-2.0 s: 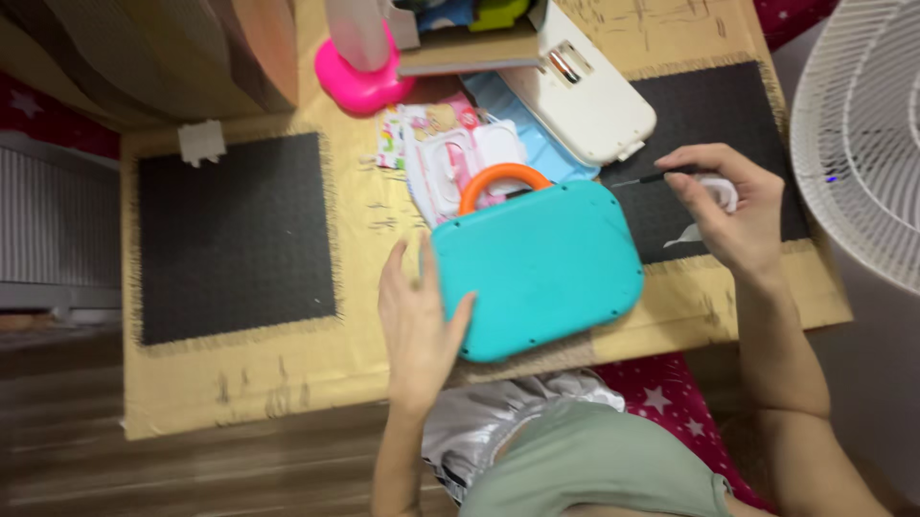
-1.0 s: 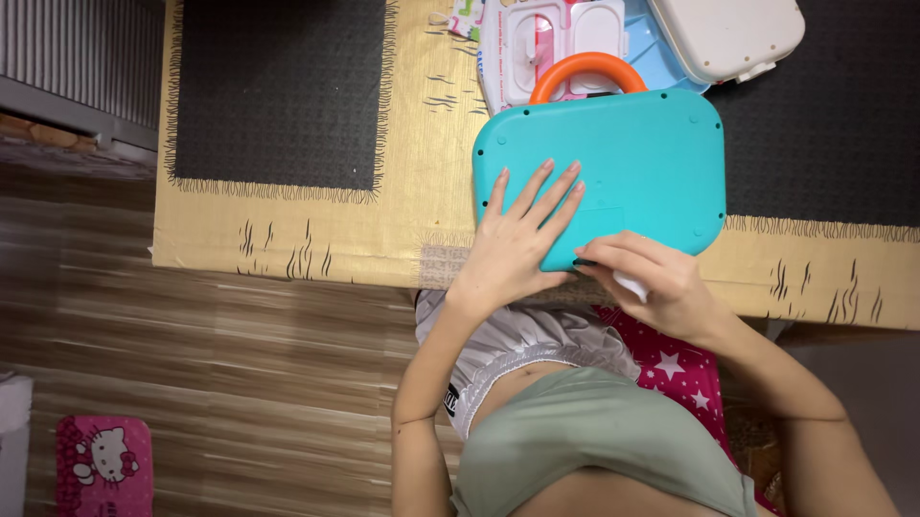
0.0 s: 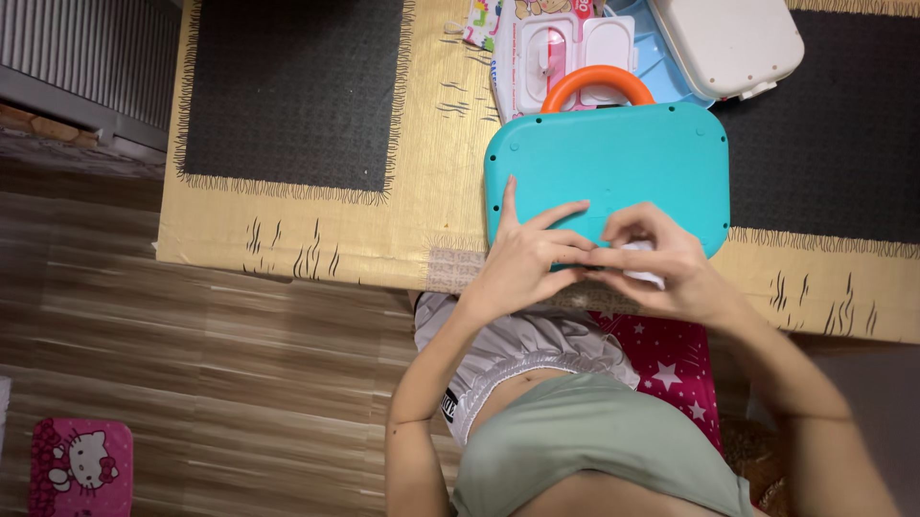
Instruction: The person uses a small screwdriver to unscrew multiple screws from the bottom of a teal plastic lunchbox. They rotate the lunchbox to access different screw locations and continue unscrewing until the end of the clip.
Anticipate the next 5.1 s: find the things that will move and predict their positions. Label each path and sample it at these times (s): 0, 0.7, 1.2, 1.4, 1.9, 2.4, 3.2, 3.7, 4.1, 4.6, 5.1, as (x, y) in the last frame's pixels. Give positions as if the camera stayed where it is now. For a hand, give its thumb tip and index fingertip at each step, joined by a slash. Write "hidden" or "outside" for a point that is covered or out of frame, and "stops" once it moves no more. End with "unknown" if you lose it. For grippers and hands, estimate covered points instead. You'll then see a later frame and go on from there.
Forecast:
crumpled white tissue: (641, 264) (646, 269) (738, 166) (745, 171) stops
left hand: (582, 276)/(589, 266) (586, 271)/(589, 261) (590, 267)/(589, 258) (589, 265)/(587, 256) (567, 274)/(573, 253) (587, 267)/(584, 248) (562, 284)/(572, 197) (581, 273)/(592, 232) (583, 271)/(591, 245) (585, 274)/(618, 251) (590, 277)/(614, 271)
right hand: (604, 279)/(591, 257) (614, 288)/(592, 275) (734, 169)/(754, 120) (627, 263)/(630, 223) (593, 218)/(576, 247) (586, 256)/(607, 236) (586, 270)/(586, 254) (582, 261)/(596, 254) (588, 261)/(605, 260) (600, 269)/(602, 258) (607, 271)/(603, 267)

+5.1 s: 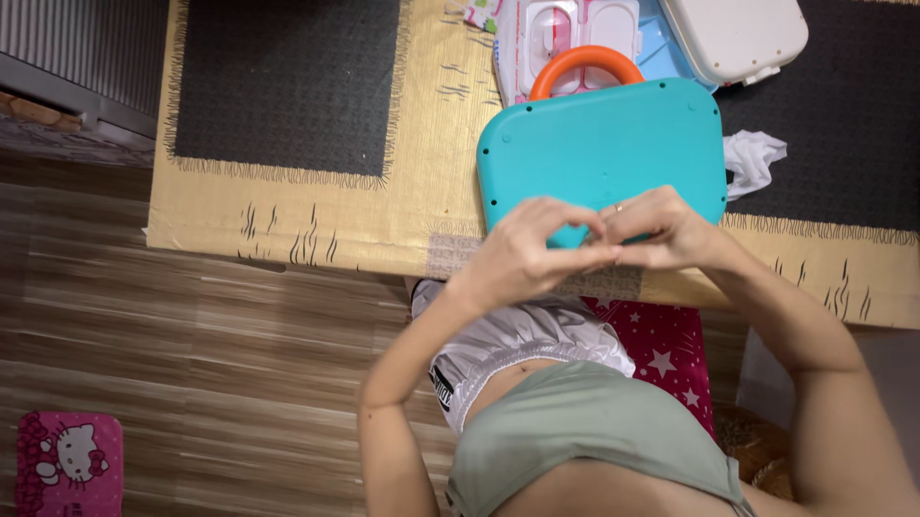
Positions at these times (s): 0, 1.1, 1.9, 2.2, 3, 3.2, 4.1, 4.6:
left hand: (591, 262)/(615, 255) (613, 258)/(597, 247) (563, 266)/(552, 183) (562, 269)/(558, 187) (588, 254)/(586, 243) (586, 255)/(583, 245) (587, 251)/(590, 238) (586, 257)/(594, 232)
right hand: (607, 257)/(602, 252) (601, 257)/(585, 238) (593, 254)/(588, 240) (614, 258)/(584, 255) (598, 248)/(603, 235) (599, 249)/(598, 235) (600, 252)/(590, 229) (598, 242)/(598, 227)

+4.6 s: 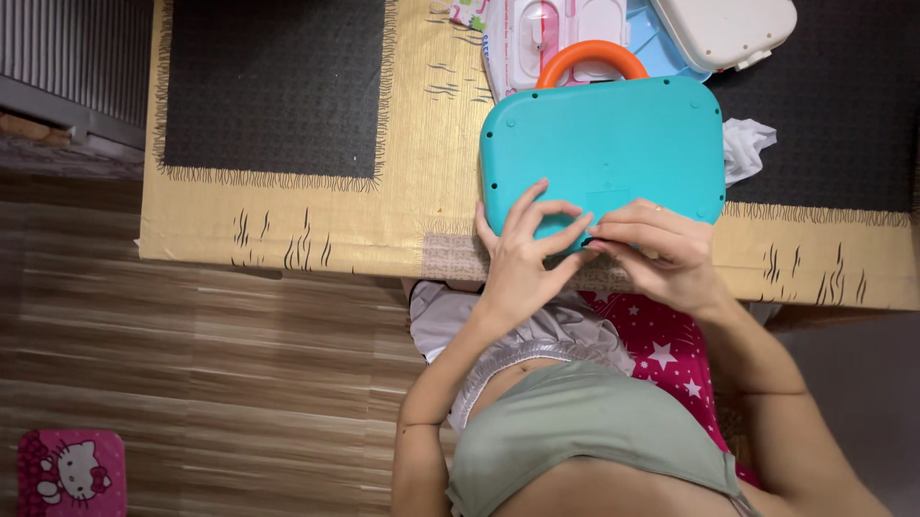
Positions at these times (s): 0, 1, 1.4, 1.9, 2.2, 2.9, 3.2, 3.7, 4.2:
left hand: (587, 259)/(594, 233) (589, 251)/(575, 251) (582, 248)/(587, 237) (585, 249)/(578, 241) (587, 247)/(570, 245) (585, 244)/(590, 234) (585, 248)/(578, 238) (553, 254)/(489, 161) (526, 187)/(474, 145)
right hand: (599, 244)/(599, 229) (619, 259)/(589, 259) (617, 238)/(591, 232) (596, 251)/(593, 236) (604, 250)/(584, 247) (607, 248)/(602, 217) (590, 248)/(600, 231) (603, 253)/(592, 236) (804, 117)/(778, 113)

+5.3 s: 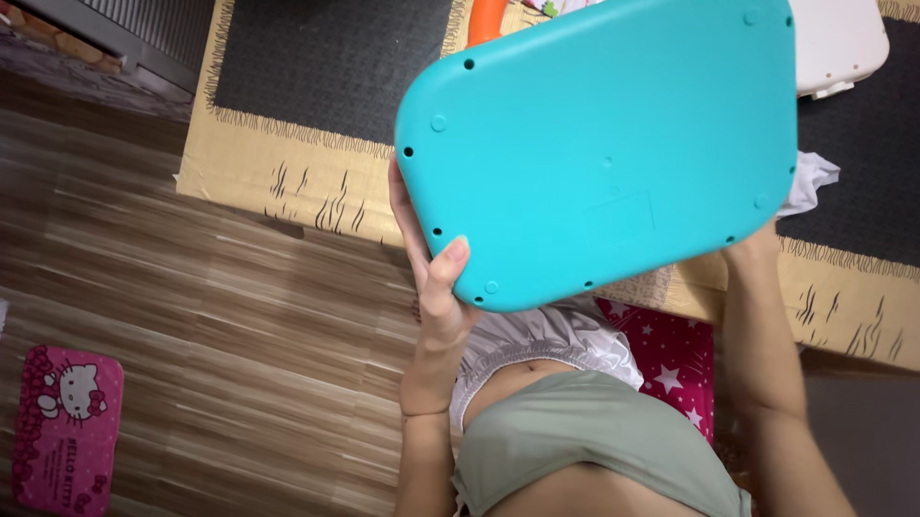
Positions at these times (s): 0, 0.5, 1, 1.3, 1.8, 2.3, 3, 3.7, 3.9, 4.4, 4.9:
teal plastic case with orange handle: (597, 146) (620, 145) (613, 136) (618, 132) (606, 126) (600, 124) (605, 117) (609, 96) (614, 100) (623, 109) (623, 104)
small black screwdriver: hidden hidden hidden (693, 283) (636, 239) (611, 207) (601, 207) (603, 199) (604, 196) (606, 190) (613, 180)
left hand: (459, 244)/(398, 149) (461, 249)/(404, 147) (484, 232)/(420, 136) (493, 225)/(434, 134) (505, 202)/(445, 131) (506, 167)/(465, 117) (512, 150)/(469, 113) (532, 144)/(505, 91) (533, 148)/(507, 94) (585, 204)/(593, 155) (599, 199)/(604, 176)
right hand: (696, 153)/(701, 161) (684, 151)/(695, 154) (782, 196)/(789, 184) (694, 288)/(712, 266) (630, 245)/(654, 226) (606, 209)/(614, 187) (623, 205)/(597, 196) (615, 133)/(613, 189) (593, 144)/(628, 184) (625, 184)/(621, 169) (609, 193)/(621, 175)

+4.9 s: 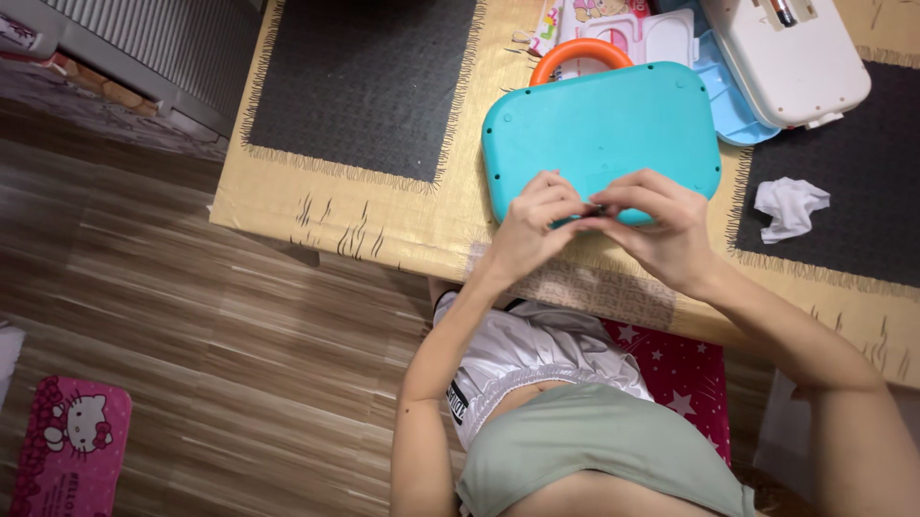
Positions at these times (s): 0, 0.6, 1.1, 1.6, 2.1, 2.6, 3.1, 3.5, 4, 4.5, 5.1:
right hand: (593, 222)/(603, 205) (604, 225)/(593, 208) (617, 221)/(584, 222) (598, 214)/(600, 202) (618, 226)/(587, 225) (630, 218)/(573, 218) (600, 220)/(604, 207) (605, 230)/(594, 218) (633, 228)/(587, 209) (602, 224)/(600, 208) (613, 230)/(609, 201)

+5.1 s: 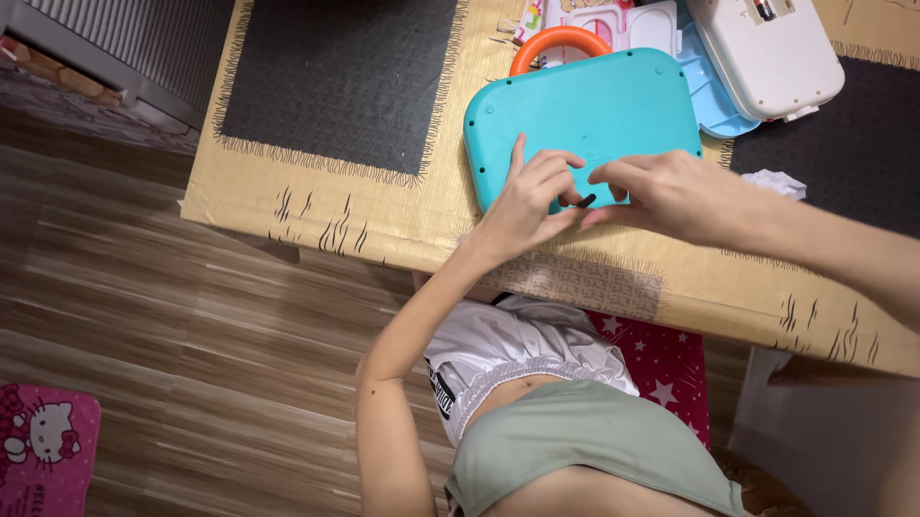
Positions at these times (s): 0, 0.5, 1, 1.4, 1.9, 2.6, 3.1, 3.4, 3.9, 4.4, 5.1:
left hand: (582, 216)/(566, 206) (575, 218)/(577, 211) (585, 218)/(567, 206) (571, 219)/(575, 212) (581, 214)/(567, 202) (572, 218)/(566, 204) (569, 227)/(576, 211) (577, 220)/(563, 205) (564, 230)/(574, 215) (576, 237)/(561, 220) (565, 234)/(575, 225)
right hand: (603, 220)/(599, 191) (599, 219)/(590, 208) (589, 222)/(606, 199) (607, 215)/(583, 203) (589, 212)/(598, 198) (594, 215)/(590, 191) (588, 219)/(580, 205) (605, 217)/(575, 206) (580, 224)/(582, 212) (591, 235)/(573, 202) (600, 226)/(566, 213)

